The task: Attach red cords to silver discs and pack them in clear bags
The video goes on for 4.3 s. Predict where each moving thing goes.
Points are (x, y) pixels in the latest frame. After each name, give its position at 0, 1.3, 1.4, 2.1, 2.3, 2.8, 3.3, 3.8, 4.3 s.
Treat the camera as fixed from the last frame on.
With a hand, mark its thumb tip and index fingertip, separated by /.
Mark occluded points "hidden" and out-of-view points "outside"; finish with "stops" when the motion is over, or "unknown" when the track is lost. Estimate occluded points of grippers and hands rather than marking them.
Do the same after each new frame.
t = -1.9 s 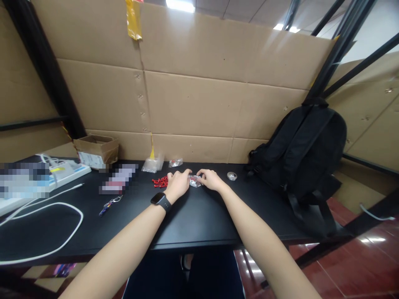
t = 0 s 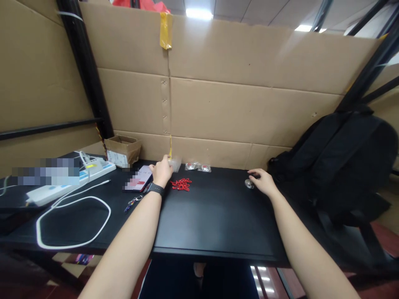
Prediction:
small clear plastic bag: (175, 164) (240, 189) (232, 187) stops
silver disc: (249, 183) (250, 183) (249, 183) (250, 183) (249, 183) (230, 174) (220, 177) stops
short red cord: hidden hidden hidden (190, 183) (189, 184) (212, 175) (217, 176) stops
left hand: (172, 167)/(171, 159) (217, 197)/(222, 182) (209, 192)/(216, 175) (188, 189)/(188, 189) (188, 185)/(188, 187) (214, 177)/(213, 177) (218, 178)/(218, 179) stops
right hand: (251, 175)/(248, 172) (250, 187)/(247, 180) (250, 187)/(247, 180) (251, 188)/(248, 181) (250, 187)/(247, 180) (231, 181)/(231, 169) (222, 187)/(223, 172) (221, 187)/(222, 174) (223, 180)/(220, 178)

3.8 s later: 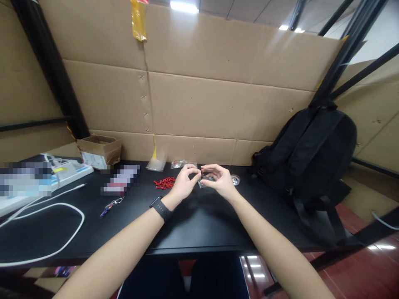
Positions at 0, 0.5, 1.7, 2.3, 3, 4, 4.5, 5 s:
silver disc: (201, 173) (201, 175) (196, 181) (193, 172) (209, 214) stops
silver disc: (235, 179) (235, 179) (235, 179) (234, 179) (233, 179) (228, 184) (200, 172) (198, 174)
short red cord: (199, 172) (200, 174) hidden hidden hidden (208, 212) stops
short red cord: hidden hidden hidden hidden hidden (184, 175) (199, 172) (198, 173)
left hand: (201, 174)/(202, 175) (203, 173)/(204, 175) (197, 180)/(199, 181) (193, 172)/(194, 175) (214, 213)/(211, 212) (183, 178)/(184, 179) (200, 174)/(201, 175) (201, 175)/(202, 177)
right hand: (202, 183)/(204, 170) (204, 176)/(202, 174) (215, 177)/(206, 171) (216, 182)/(210, 182) (234, 185)/(233, 177) (230, 190)/(225, 184) (204, 180)/(205, 167) (200, 184)/(202, 169)

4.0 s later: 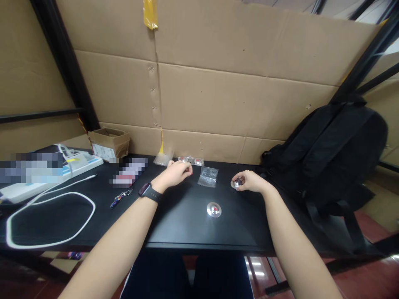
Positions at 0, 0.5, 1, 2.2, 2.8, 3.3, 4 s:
silver disc: (236, 183) (211, 169) (209, 171) (210, 168) (210, 168) (211, 170) (214, 181)
short red cord: (191, 171) (207, 168) (206, 170) (207, 168) (208, 168) (209, 170) hidden
left hand: (190, 174)/(191, 175) (209, 171)/(209, 172) (209, 172)/(209, 174) (209, 171)/(209, 168) (208, 170)/(210, 169) (208, 171)/(208, 172) (210, 183)/(211, 184)
right hand: (238, 189)/(233, 182) (213, 178)/(214, 163) (209, 181)/(210, 165) (210, 177)/(214, 166) (210, 177)/(213, 167) (214, 173)/(210, 171) (213, 183)/(213, 184)

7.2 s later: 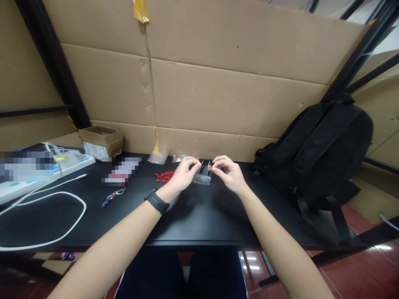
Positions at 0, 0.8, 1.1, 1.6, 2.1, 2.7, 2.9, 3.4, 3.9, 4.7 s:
silver disc: (202, 166) (203, 169) (203, 171) (206, 173) (219, 172) (217, 181) (216, 181) (215, 181) (214, 182) (214, 178)
silver disc: (209, 169) (206, 169) (205, 171) (208, 173) (221, 171) (218, 180) (217, 181) (217, 180) (216, 181) (215, 178)
short red cord: hidden hidden hidden (205, 174) (214, 175) hidden hidden hidden hidden hidden
short red cord: (211, 169) (209, 168) (209, 170) (211, 174) (223, 172) (221, 179) (220, 180) (220, 179) (219, 179) (217, 177)
left hand: (201, 163)/(202, 166) (203, 167)/(204, 169) (203, 169)/(204, 172) (200, 170)/(201, 171) (197, 183)/(203, 185) (203, 189)/(208, 186) (202, 189)/(208, 183) (202, 190)/(209, 184) (202, 190)/(205, 184) (200, 188)/(206, 186)
right hand: (213, 168)/(213, 169) (208, 170)/(208, 171) (207, 172)/(204, 161) (201, 180)/(202, 164) (216, 178)/(216, 169) (217, 187)/(216, 180) (216, 187)/(215, 181) (215, 187)/(214, 181) (216, 187)/(214, 181) (214, 183)/(212, 178)

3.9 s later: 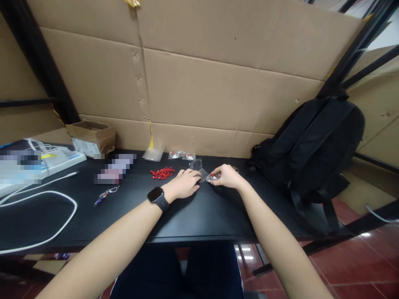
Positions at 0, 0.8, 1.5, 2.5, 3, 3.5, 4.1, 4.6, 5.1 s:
small clear plastic bag: (199, 169) (196, 169) (194, 170) (191, 170) (194, 170) (199, 176) stops
silver disc: (211, 178) (210, 175) (208, 175) (202, 175) hidden hidden hidden hidden hidden
silver disc: (213, 177) (212, 174) (209, 174) (203, 175) hidden hidden hidden hidden hidden
short red cord: (216, 175) (214, 173) (210, 172) (205, 174) hidden hidden hidden hidden hidden
left hand: (199, 186)/(202, 181) (197, 184)/(203, 183) (195, 185)/(204, 182) (192, 188)/(203, 183) (193, 191)/(204, 187) (194, 185)/(204, 179) (193, 177)/(193, 174) (192, 179)/(190, 178) (192, 172)/(190, 179)
right hand: (213, 183)/(211, 178) (211, 179)/(209, 174) (206, 180)/(204, 174) (201, 178)/(204, 176) (203, 177)/(202, 172) (199, 175)/(200, 170) (208, 178)/(204, 172) (202, 178)/(202, 177) (207, 175)/(207, 180)

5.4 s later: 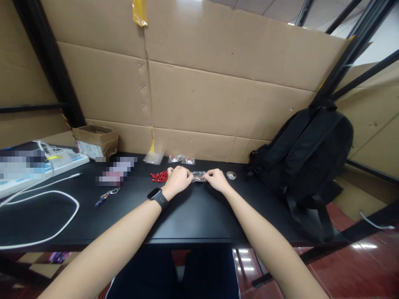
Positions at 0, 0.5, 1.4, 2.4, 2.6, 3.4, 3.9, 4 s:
small clear plastic bag: (198, 176) (196, 173) (196, 182) (197, 175) (196, 175) (205, 166) (201, 161) (201, 161)
left hand: (191, 173)/(189, 181) (191, 168)/(190, 176) (190, 178)/(187, 183) (194, 173)/(194, 176) (194, 173)/(194, 173) (164, 155)/(166, 151) (157, 157)/(154, 154) (155, 157)/(154, 157)
right hand: (205, 176)/(205, 181) (205, 173)/(205, 179) (205, 183)/(206, 186) (201, 174)/(201, 175) (198, 179)/(201, 177) (206, 166)/(210, 167) (205, 160)/(210, 157) (209, 159)/(213, 157)

